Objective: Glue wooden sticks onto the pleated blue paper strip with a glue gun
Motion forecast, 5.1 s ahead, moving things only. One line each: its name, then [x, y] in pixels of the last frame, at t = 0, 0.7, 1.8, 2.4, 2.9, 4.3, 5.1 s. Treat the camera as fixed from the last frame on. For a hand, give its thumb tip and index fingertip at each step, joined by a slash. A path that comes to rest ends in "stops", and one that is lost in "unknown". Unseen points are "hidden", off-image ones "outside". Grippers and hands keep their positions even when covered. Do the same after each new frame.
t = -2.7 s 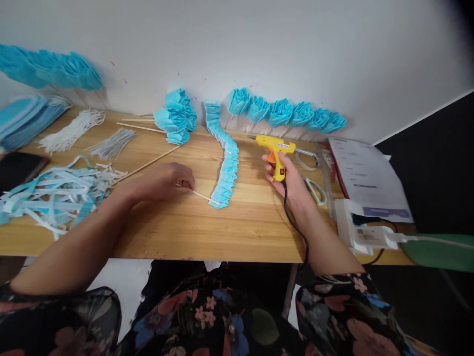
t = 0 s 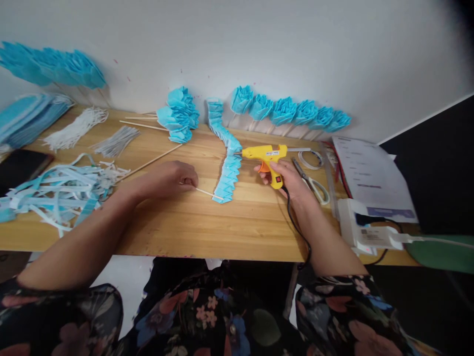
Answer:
yellow hot glue gun: [268, 155] [268, 156] [268, 156] [268, 155] [268, 156] [268, 156] [272, 141]
wooden stick: [202, 192] [202, 191] [202, 192] [202, 191] [202, 191] [203, 189] [205, 180]
left hand: [195, 186]/[193, 191] [195, 185]/[193, 191] [195, 185]/[192, 191] [195, 185]/[191, 190] [195, 185]/[192, 190] [196, 184]/[193, 190] [197, 179]/[195, 181]
right hand: [267, 162]/[260, 164] [266, 162]/[261, 164] [267, 163]/[263, 167] [266, 163]/[262, 166] [266, 163]/[262, 166] [266, 161]/[262, 164] [271, 142]/[263, 145]

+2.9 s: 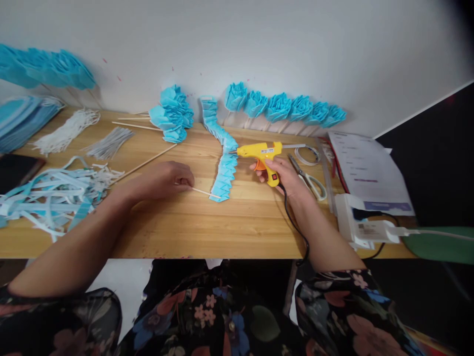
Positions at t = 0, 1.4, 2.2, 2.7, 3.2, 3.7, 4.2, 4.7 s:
yellow hot glue gun: [264, 153] [264, 153] [268, 139] [273, 142] [272, 143] [272, 144] [260, 157] [258, 163]
wooden stick: [199, 191] [199, 189] [201, 179] [200, 184] [201, 185] [199, 180] stops
left hand: [191, 185]/[188, 190] [192, 184]/[189, 190] [193, 178]/[191, 181] stops
right hand: [261, 161]/[258, 164] [262, 159]/[258, 162] [266, 140]/[258, 143] [275, 144]/[264, 145] [275, 144]/[266, 147] [269, 149]/[265, 148] [257, 170]/[254, 167] [258, 177]/[253, 180]

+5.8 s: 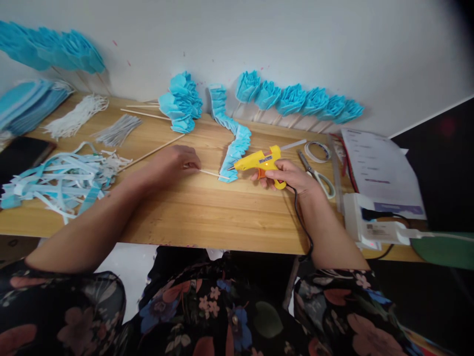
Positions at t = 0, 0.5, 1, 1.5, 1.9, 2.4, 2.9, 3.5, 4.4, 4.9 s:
yellow hot glue gun: [262, 161] [287, 137] [267, 109] [248, 108] [246, 111] [251, 119] [248, 119] [262, 122] [283, 132] [280, 134]
wooden stick: [205, 172] [192, 168] stops
left hand: [199, 168]/[198, 173] [154, 107]/[152, 120] [160, 114]/[160, 107] [166, 120]/[167, 117] [165, 120]/[163, 117] [171, 124]/[174, 118] [170, 123]/[173, 121] [169, 123]/[167, 124] [149, 119]/[160, 119] [152, 113]/[156, 109]
right hand: [262, 174]/[256, 179] [285, 149]/[272, 151] [261, 123]/[250, 121] [242, 122]/[238, 125] [239, 124]/[237, 127] [244, 129]/[238, 133] [240, 131]/[237, 135] [258, 131]/[249, 131] [280, 139]/[268, 137] [275, 138]/[262, 141]

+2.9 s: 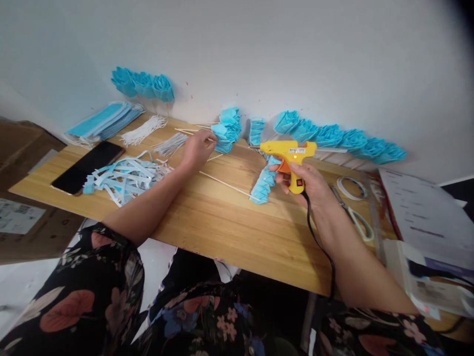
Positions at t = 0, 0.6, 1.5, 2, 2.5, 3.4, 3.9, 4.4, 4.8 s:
yellow hot glue gun: [291, 152] [304, 156] [321, 167] [317, 168] [318, 167] [320, 165] [323, 181] [317, 186] [313, 189]
left hand: [213, 143]/[216, 142] [212, 144]/[211, 144] [198, 138]/[205, 139] [199, 133]/[202, 130] [201, 130]/[202, 132] [217, 149]/[214, 152] [199, 136]/[200, 134] [199, 132]/[201, 128] [199, 132]/[200, 128]
right hand: [285, 161]/[278, 163] [300, 164]/[288, 162] [318, 172]/[304, 168] [313, 171]/[298, 171] [312, 172]/[301, 171] [316, 168]/[299, 166] [321, 178]/[311, 181] [315, 185]/[311, 197] [313, 189]/[320, 204]

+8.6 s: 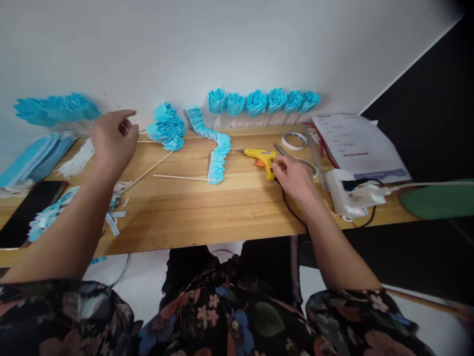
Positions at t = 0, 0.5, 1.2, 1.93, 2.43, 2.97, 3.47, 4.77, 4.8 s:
yellow hot glue gun: [264, 157] [263, 158] [273, 146] [274, 143] [294, 138] [304, 153] [299, 154] stops
left hand: [135, 127]/[136, 113] [192, 173]/[200, 174] [194, 176]/[199, 177] [211, 167]/[215, 162] [228, 139]/[228, 143] [228, 155]/[230, 156] [231, 156]/[234, 159] [219, 152]/[213, 154] [213, 155]/[207, 158]
right hand: [275, 165]/[271, 162] [267, 168]/[268, 168] [277, 161]/[280, 150] [281, 159]/[277, 151] [297, 158]/[294, 147] [301, 172]/[304, 159] [298, 174]/[301, 158] stops

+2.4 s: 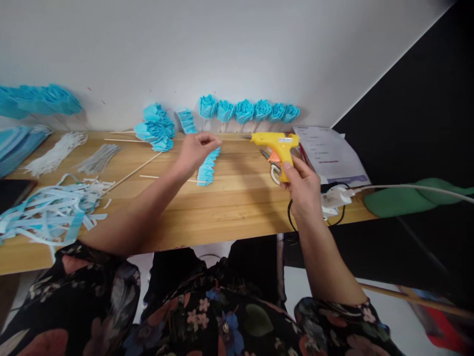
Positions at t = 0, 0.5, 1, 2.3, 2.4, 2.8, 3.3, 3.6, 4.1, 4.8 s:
yellow hot glue gun: [278, 144] [287, 158] [283, 159] [282, 160] [282, 159] [272, 148] [279, 135] [266, 144] [266, 138] [255, 142]
left hand: [219, 143]/[219, 147] [218, 158]/[220, 159] [221, 159]/[224, 162] [210, 154]/[204, 156] [205, 156]/[198, 160] [119, 252]/[115, 287] [129, 260]/[126, 274] [118, 272]/[124, 270] [117, 271]/[117, 283] [111, 312]/[127, 280]
right hand: [281, 162]/[279, 153] [284, 175]/[287, 164] [282, 177]/[285, 163] [281, 176]/[284, 165] [280, 176]/[284, 165] [271, 165]/[271, 158] [272, 160]/[275, 153] [260, 162]/[262, 159] [260, 154]/[260, 145] [257, 149]/[250, 152]

